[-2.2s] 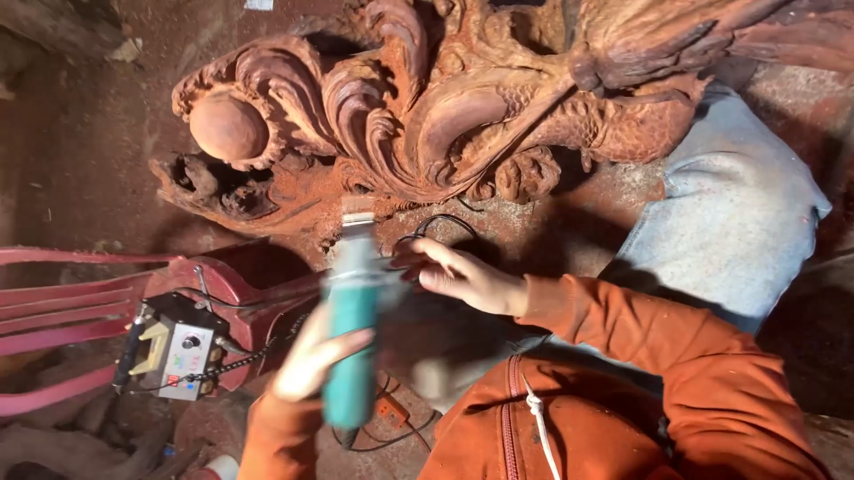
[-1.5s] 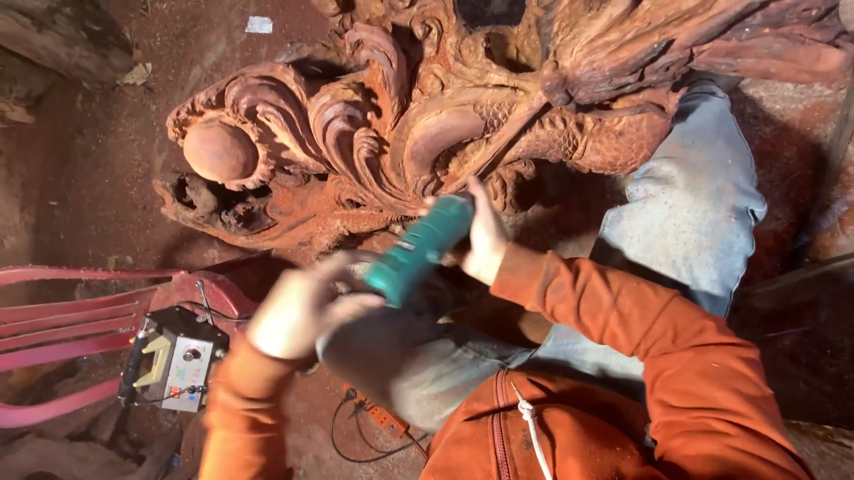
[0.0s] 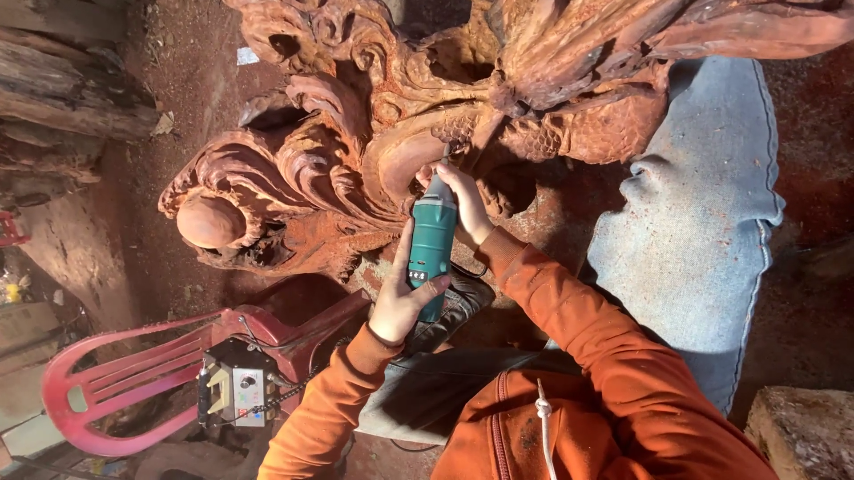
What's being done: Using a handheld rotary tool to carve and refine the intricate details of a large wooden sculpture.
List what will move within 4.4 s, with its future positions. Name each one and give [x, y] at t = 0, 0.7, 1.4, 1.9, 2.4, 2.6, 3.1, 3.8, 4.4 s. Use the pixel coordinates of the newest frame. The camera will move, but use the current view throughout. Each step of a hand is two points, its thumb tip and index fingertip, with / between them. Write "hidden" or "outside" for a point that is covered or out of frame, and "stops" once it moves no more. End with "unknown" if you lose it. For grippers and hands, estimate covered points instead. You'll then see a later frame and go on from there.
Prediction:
teal handheld rotary tool: [431, 248] [436, 250] [440, 244] [435, 246] [405, 237] [386, 229] [383, 210] [381, 212] [395, 227]
left hand: [453, 278]/[411, 220] [462, 276]/[415, 223] [477, 265]/[422, 213] [462, 271]/[411, 222] [427, 266]/[388, 204] [403, 257]/[378, 188] [413, 228]/[387, 161] [410, 231]/[383, 167] [424, 245]/[387, 185]
right hand: [439, 160]/[428, 170] [432, 157]/[430, 174] [441, 157]/[436, 174] [431, 159]/[423, 174] [419, 148]/[398, 168] [427, 150]/[397, 162] [425, 135]/[394, 137] [421, 142]/[389, 147] [428, 151]/[397, 156]

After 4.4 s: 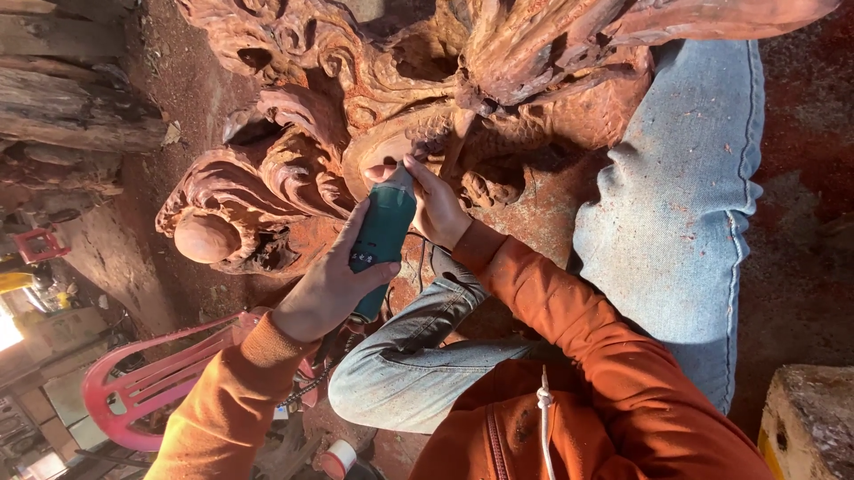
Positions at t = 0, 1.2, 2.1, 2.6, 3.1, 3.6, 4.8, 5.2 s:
teal handheld rotary tool: [382, 240] [393, 245] [415, 251] [408, 254] [411, 255] [421, 256] stops
left hand: [404, 262]/[368, 200] [412, 262]/[377, 205] [439, 286]/[400, 220] [425, 286]/[392, 220] [433, 285]/[391, 222] [455, 284]/[407, 222] [459, 282]/[404, 222] [459, 278]/[401, 216]
right hand: [413, 156]/[382, 164] [419, 162]/[399, 180] [423, 166]/[415, 178] [417, 170]/[413, 183] [414, 172]/[410, 183] [425, 167]/[418, 182] [421, 165]/[408, 176] [418, 162]/[415, 185]

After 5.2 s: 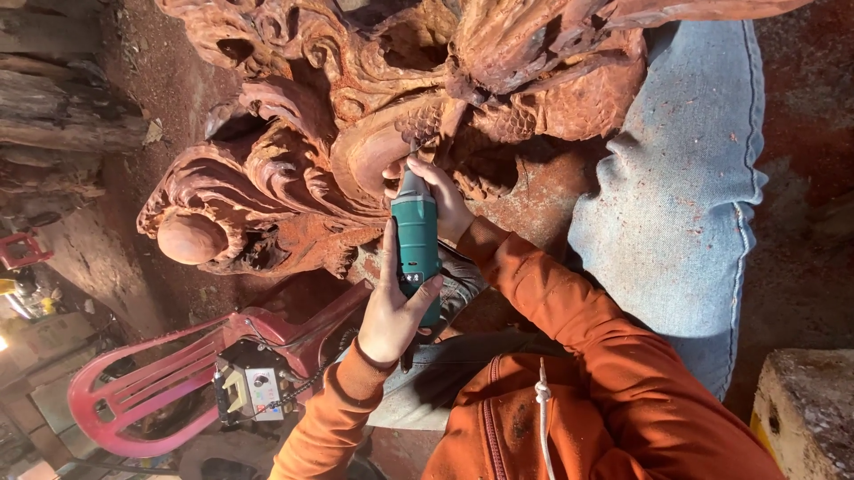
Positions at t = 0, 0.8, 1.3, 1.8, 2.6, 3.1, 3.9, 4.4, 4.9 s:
teal handheld rotary tool: [416, 248] [417, 250] [422, 252] [427, 251] [386, 236] [383, 237] [416, 252] stops
left hand: [455, 269]/[394, 209] [452, 274]/[396, 221] [456, 277]/[399, 223] [459, 274]/[404, 221] [411, 276]/[381, 208] [405, 285]/[379, 215] [449, 282]/[393, 231] stops
right hand: [409, 153]/[407, 177] [408, 161]/[396, 157] [410, 166]/[397, 157] [417, 162]/[405, 172] [413, 169]/[401, 169] [413, 169]/[406, 165] [415, 173]/[399, 172] stops

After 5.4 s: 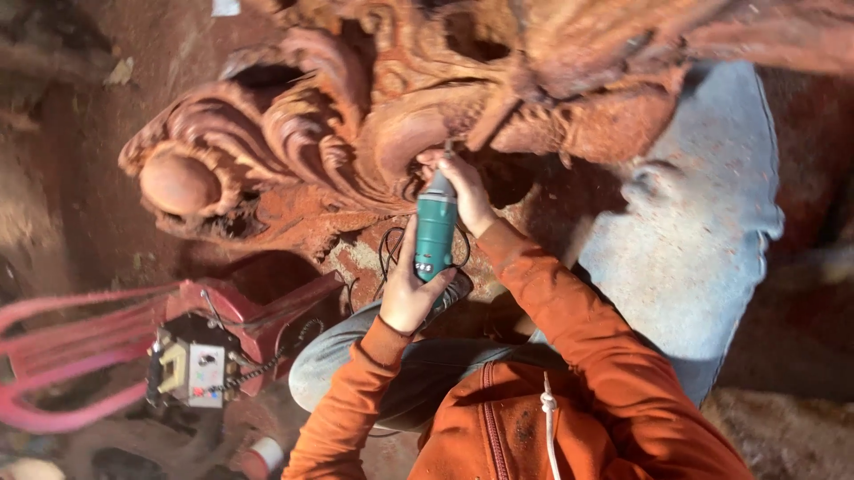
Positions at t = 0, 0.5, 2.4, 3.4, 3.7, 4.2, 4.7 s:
teal handheld rotary tool: [434, 233] [422, 244] [476, 203] [445, 174] [418, 166] [408, 159] [387, 163]
left hand: [464, 266]/[416, 207] [444, 290]/[400, 229] unknown
right hand: [437, 158]/[422, 156] [417, 177]/[416, 186] [372, 183]/[377, 195] [460, 85]/[442, 98] [434, 58]/[421, 88] [431, 58]/[406, 91] [411, 63]/[394, 95]

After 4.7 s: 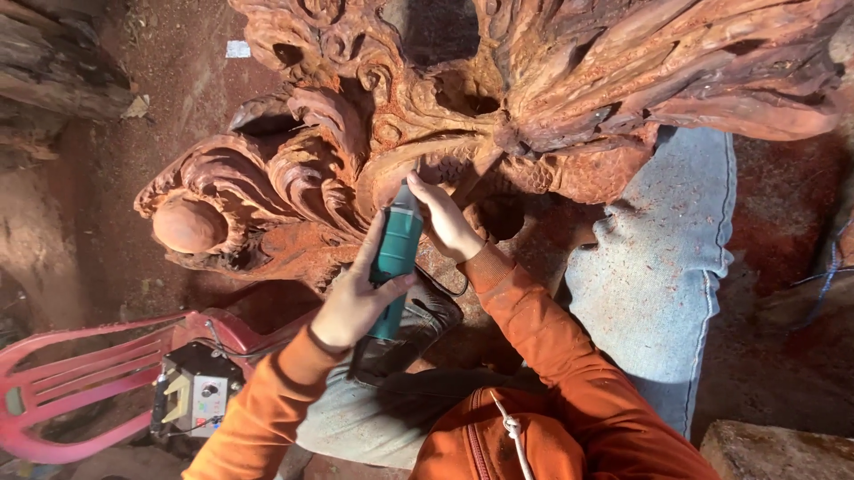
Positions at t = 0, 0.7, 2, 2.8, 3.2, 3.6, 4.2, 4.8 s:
teal handheld rotary tool: [395, 260] [360, 231] [365, 238] [372, 236] [368, 249] [371, 241] [365, 234] [365, 233]
left hand: [427, 277]/[394, 210] [384, 250]/[379, 171] [399, 253]/[385, 182] [412, 252]/[399, 178] [394, 273]/[384, 194] [398, 265]/[391, 185] [397, 251]/[391, 176] [396, 249]/[388, 177]

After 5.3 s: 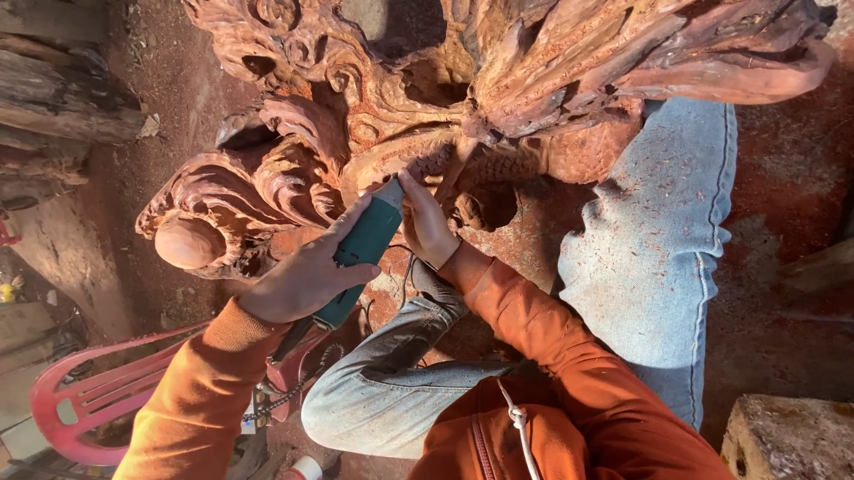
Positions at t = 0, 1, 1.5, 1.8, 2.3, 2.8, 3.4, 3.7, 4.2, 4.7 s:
teal handheld rotary tool: [358, 251] [356, 251] [355, 248] [346, 239] [348, 241] [356, 249] [368, 252] [373, 254] [376, 258] [419, 265]
left hand: [381, 270]/[366, 196] [376, 274]/[363, 198] [379, 268]/[366, 191] [376, 258]/[362, 180] [378, 256]/[364, 181] [390, 261]/[371, 187] [397, 266]/[377, 195] [398, 268]/[379, 196] [401, 278]/[380, 207] [441, 289]/[398, 227]
right hand: [403, 170]/[378, 194] [404, 172]/[381, 195] [396, 170]/[374, 192] [396, 167]/[371, 171] [394, 169]/[369, 166] [403, 181]/[384, 176] [399, 178]/[381, 174] [401, 180]/[384, 172] [408, 181]/[380, 178] [398, 225]/[410, 191]

